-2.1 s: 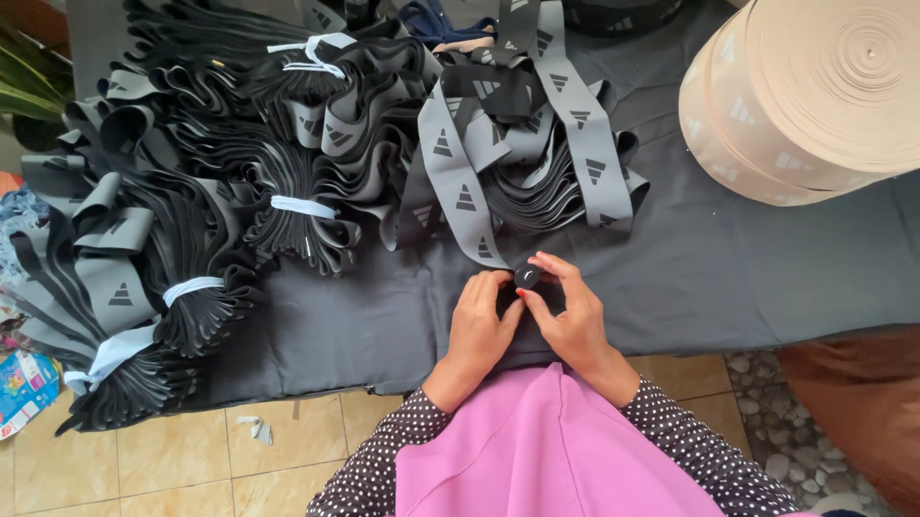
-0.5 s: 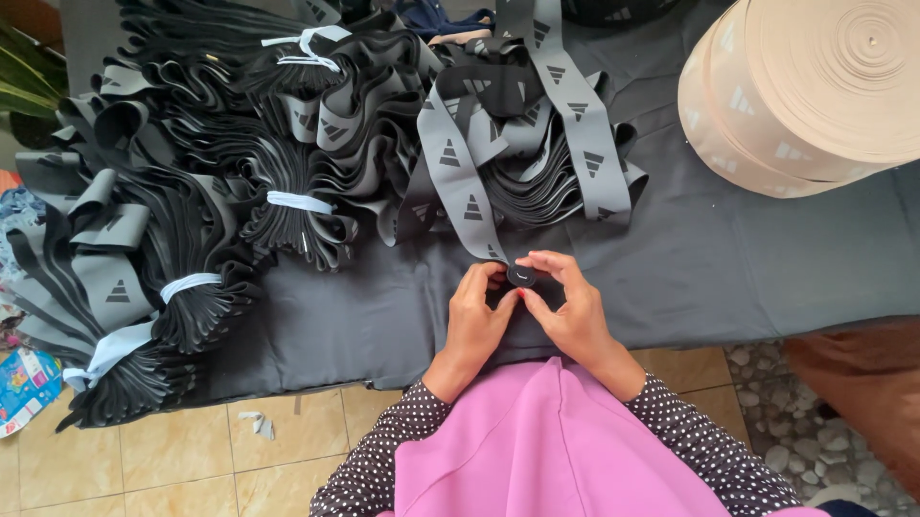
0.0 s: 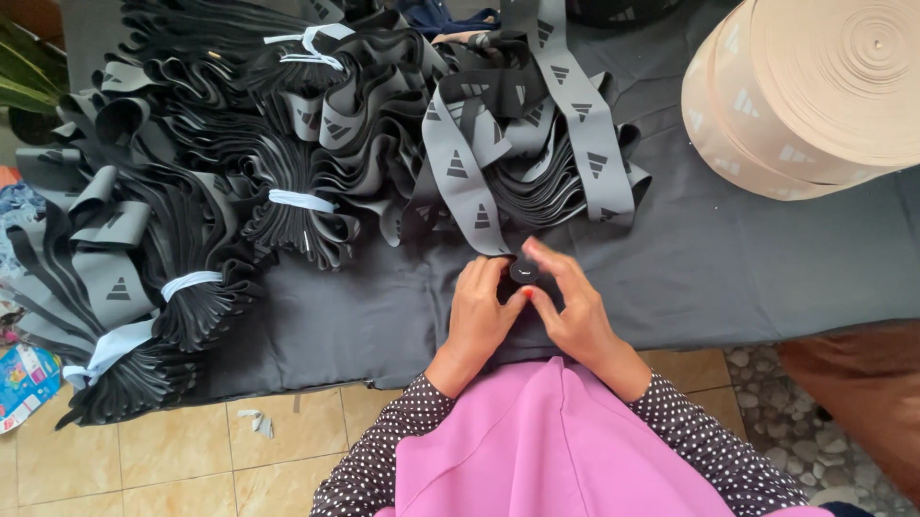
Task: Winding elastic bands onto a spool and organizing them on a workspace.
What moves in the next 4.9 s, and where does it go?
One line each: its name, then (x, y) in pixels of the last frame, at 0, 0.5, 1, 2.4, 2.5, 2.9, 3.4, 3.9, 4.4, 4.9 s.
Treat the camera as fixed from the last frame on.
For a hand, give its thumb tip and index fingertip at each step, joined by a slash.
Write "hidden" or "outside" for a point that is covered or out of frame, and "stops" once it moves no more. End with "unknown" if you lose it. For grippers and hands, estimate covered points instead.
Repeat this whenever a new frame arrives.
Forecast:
small black elastic roll: (523, 270) (520, 271) (525, 265) (544, 296) (552, 292) (605, 230) (693, 192) (650, 234) (610, 272) (773, 198)
untied pile of black and grey elastic band: (525, 151) (525, 151) (525, 151) (522, 154) (522, 153) (514, 151) (475, 121) (472, 87) (486, 73) (471, 90)
left hand: (535, 289)/(515, 264) (532, 288)/(513, 263) (524, 285)/(510, 264) (502, 190)/(541, 166) (504, 230)/(536, 169) (542, 220)/(546, 163) (458, 169)/(486, 133) (451, 103)/(449, 60) (501, 129)/(504, 64) (532, 180)/(534, 175)
right hand: (523, 285)/(528, 248) (518, 308)/(520, 251) (516, 280)/(524, 257) (530, 305)/(536, 283) (537, 302)/(543, 279) (584, 233)/(605, 218) (706, 209)/(714, 196) (623, 244)/(649, 227) (599, 291)/(616, 271) (780, 210)/(811, 177)

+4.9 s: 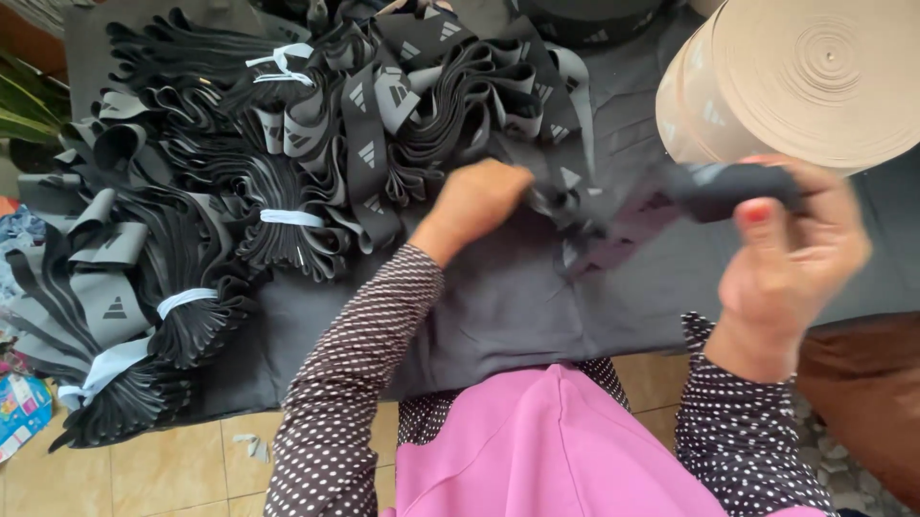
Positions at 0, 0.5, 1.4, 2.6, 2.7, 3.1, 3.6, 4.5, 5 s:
small black elastic roll: (740, 191) (631, 227) (699, 257) (522, 288) (520, 286) (513, 292) (504, 292) (516, 289) (517, 294)
untied pile of black and grey elastic band: (453, 103) (450, 87) (466, 83) (459, 93) stops
left hand: (517, 187)/(519, 182) (279, 117)/(221, 43) (475, 57)/(444, 2) (503, 306)/(510, 278) (506, 301)/(511, 276) (514, 304)/(508, 279) (516, 304)/(507, 286) (525, 302)/(509, 290) (511, 304)/(507, 278)
right hand: (747, 202)/(775, 169) (623, 242)/(645, 217) (669, 296)/(676, 243) (511, 295)/(521, 276) (514, 296)/(521, 275) (519, 302)/(519, 267) (506, 332)/(501, 276) (503, 313)/(532, 269) (514, 307)/(526, 278)

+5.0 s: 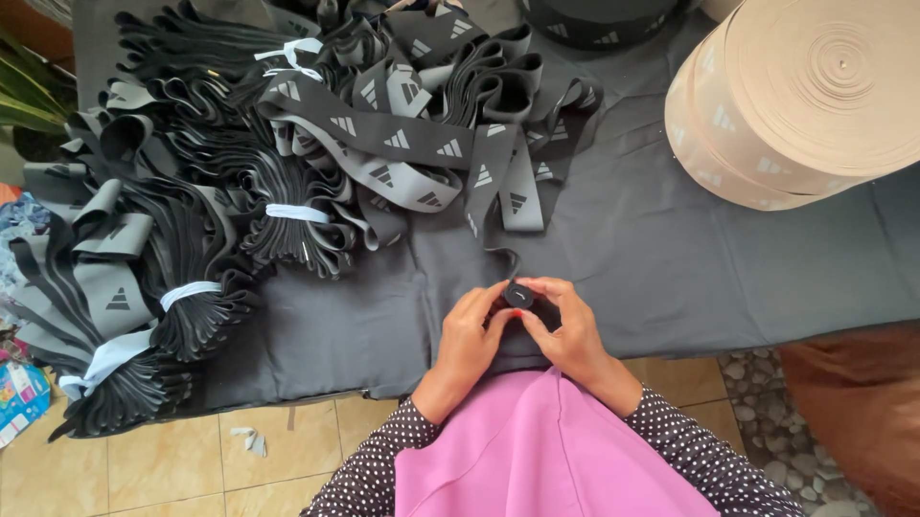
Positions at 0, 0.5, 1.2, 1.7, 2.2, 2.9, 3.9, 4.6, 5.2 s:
left hand: (513, 308)/(509, 282) (524, 316)/(513, 294) (523, 315)/(515, 295) (524, 311)/(511, 279) (526, 311)/(510, 284) (520, 311)/(508, 276) (495, 272)/(503, 273) (515, 304)/(511, 278) (528, 310)/(511, 285)
right hand: (516, 311)/(528, 282) (515, 318)/(525, 278) (511, 306)/(531, 279) (513, 313)/(531, 256) (512, 308)/(500, 272) (510, 296)/(529, 273) (517, 302)/(520, 279) (520, 300)/(517, 280) (514, 349)/(523, 285)

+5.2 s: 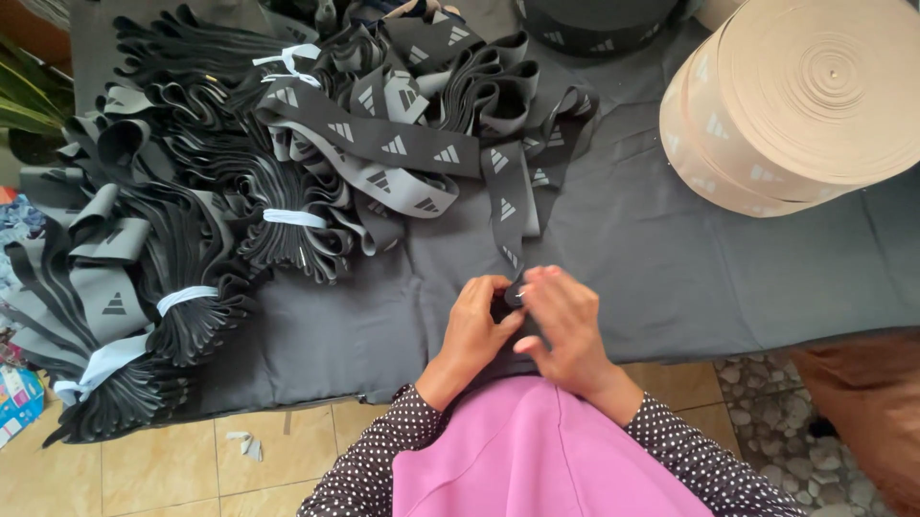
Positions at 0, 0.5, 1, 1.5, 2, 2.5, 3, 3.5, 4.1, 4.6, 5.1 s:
right hand: (512, 349)/(522, 286) (509, 306)/(535, 275) (515, 303)/(528, 269) (507, 319)/(530, 268) (519, 301)/(518, 277) (509, 326)/(530, 274) (518, 309)/(532, 271) (507, 324)/(528, 269) (517, 317)/(544, 254) (509, 335)/(513, 274) (515, 299)/(524, 271)

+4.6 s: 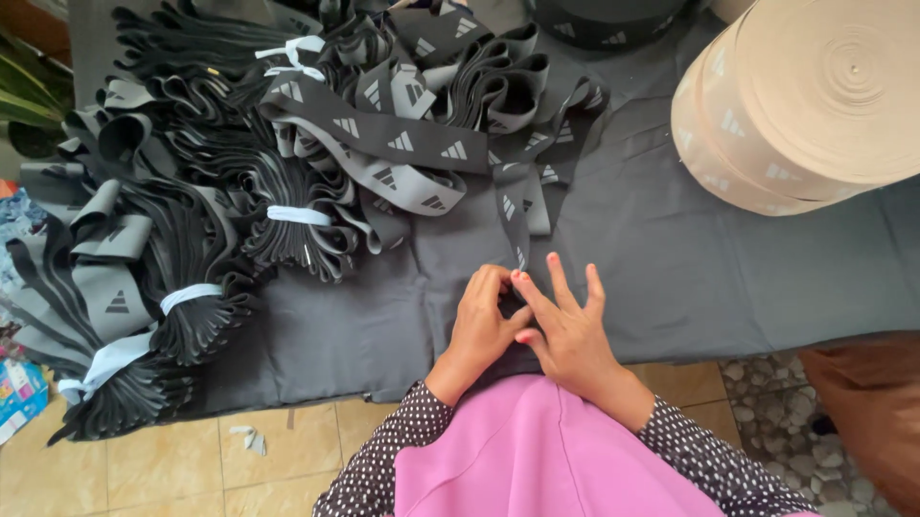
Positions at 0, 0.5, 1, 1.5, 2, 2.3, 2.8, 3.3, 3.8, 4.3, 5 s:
small black elastic roll: (517, 296) (530, 287) (526, 297) (531, 284) (518, 296) (518, 296) (530, 285) (522, 295) (531, 287) stops
right hand: (514, 338)/(519, 276) (520, 301)/(530, 272) (512, 326)/(509, 280) (523, 298)/(551, 258) (514, 329)/(521, 276) (514, 329)/(516, 275) (524, 299)/(538, 258) (509, 322)/(509, 270) (515, 298)/(544, 260) (520, 300)/(543, 260) (511, 311)/(550, 257)

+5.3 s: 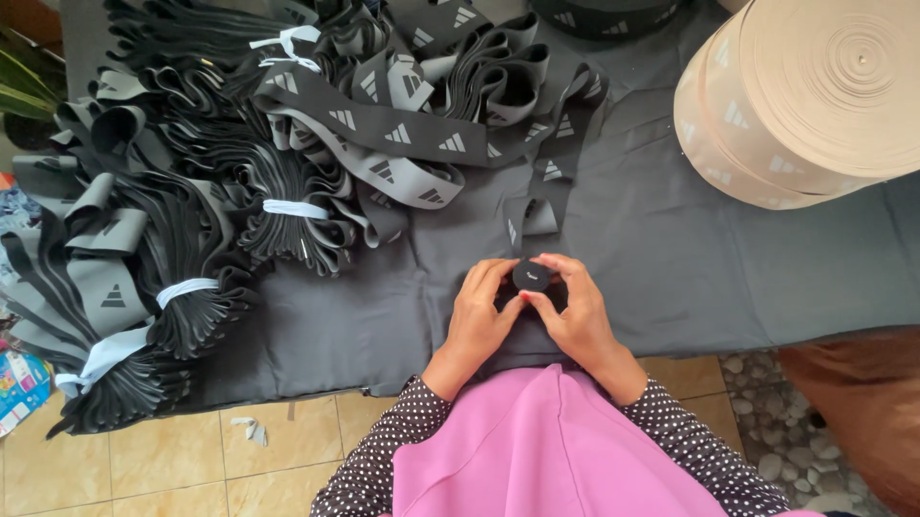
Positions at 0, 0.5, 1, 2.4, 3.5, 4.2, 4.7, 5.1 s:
right hand: (522, 292)/(544, 256) (507, 316)/(507, 266) (514, 300)/(534, 269) (520, 320)/(532, 262) (511, 327)/(507, 277) (520, 297)/(530, 256) (517, 312)/(553, 267) (516, 289)/(536, 256)

